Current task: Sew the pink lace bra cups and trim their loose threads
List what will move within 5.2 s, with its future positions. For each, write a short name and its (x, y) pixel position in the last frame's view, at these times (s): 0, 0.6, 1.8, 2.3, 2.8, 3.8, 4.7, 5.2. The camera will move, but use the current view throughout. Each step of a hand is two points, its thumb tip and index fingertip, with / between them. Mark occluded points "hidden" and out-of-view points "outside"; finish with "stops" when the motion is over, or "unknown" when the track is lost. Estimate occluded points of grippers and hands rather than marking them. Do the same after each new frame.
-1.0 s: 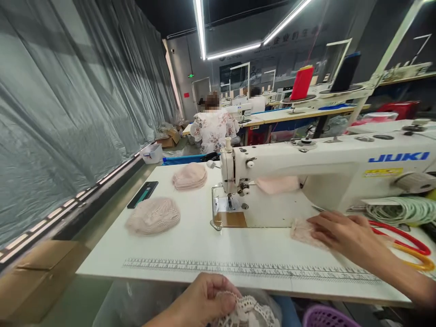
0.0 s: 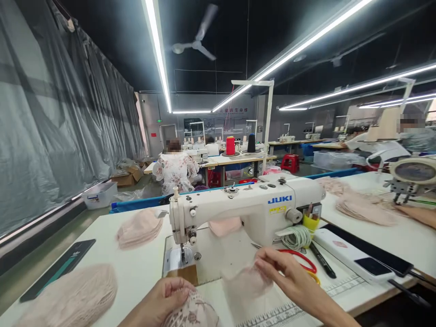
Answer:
pink lace bra cup: (194, 313) (180, 307) outside outside outside outside outside outside
sheer pink mesh lining piece: (245, 284) (233, 312) outside outside outside outside outside outside
left hand: (189, 290)/(194, 295) (184, 267)/(186, 274) outside outside outside outside outside outside
right hand: (254, 260)/(260, 275) (230, 287)/(242, 298) unknown

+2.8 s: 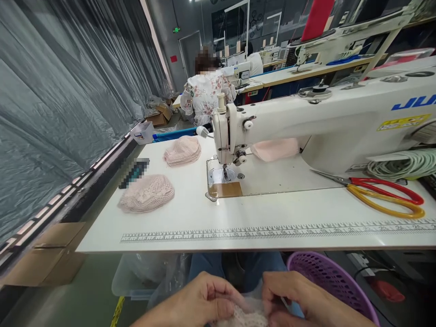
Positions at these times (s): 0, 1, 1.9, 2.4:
pink lace bra cup: (245, 319) outside outside outside
sheer pink mesh lining piece: (251, 306) (245, 317) (239, 319) (249, 321)
left hand: (238, 308)/(248, 312) outside outside outside
right hand: (278, 322)/(275, 322) outside outside outside

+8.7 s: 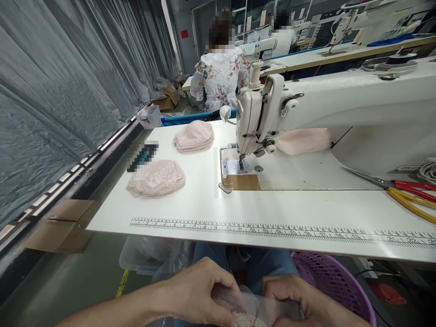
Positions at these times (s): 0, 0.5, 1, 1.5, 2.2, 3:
pink lace bra cup: (245, 320) (249, 317) (244, 316) (257, 322) (261, 319) (251, 316)
left hand: outside/(242, 317) outside/(242, 320) outside/(235, 318) outside/(247, 323) outside/(247, 317) outside/(225, 312)
right hand: outside outside outside outside outside/(263, 315) outside

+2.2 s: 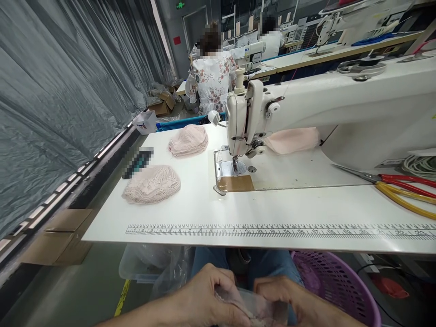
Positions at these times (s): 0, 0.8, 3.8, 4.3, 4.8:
pink lace bra cup: (258, 322) (247, 319) (234, 316) (235, 316) (246, 324)
sheer pink mesh lining piece: (258, 306) (257, 309) (255, 310) (253, 311) (254, 315)
left hand: outside/(243, 320) outside/(222, 316) outside (244, 323)/outside (244, 323)/outside
right hand: outside/(260, 317) outside unknown

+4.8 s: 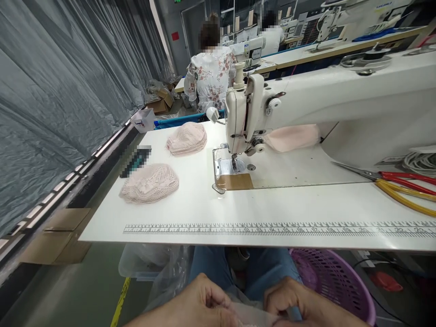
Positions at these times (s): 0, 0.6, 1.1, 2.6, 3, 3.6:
pink lace bra cup: (245, 323) outside outside outside outside outside
sheer pink mesh lining piece: (253, 314) (252, 322) outside (251, 325) (250, 321) (247, 320)
left hand: (243, 323)/outside (242, 326)/outside outside outside outside outside

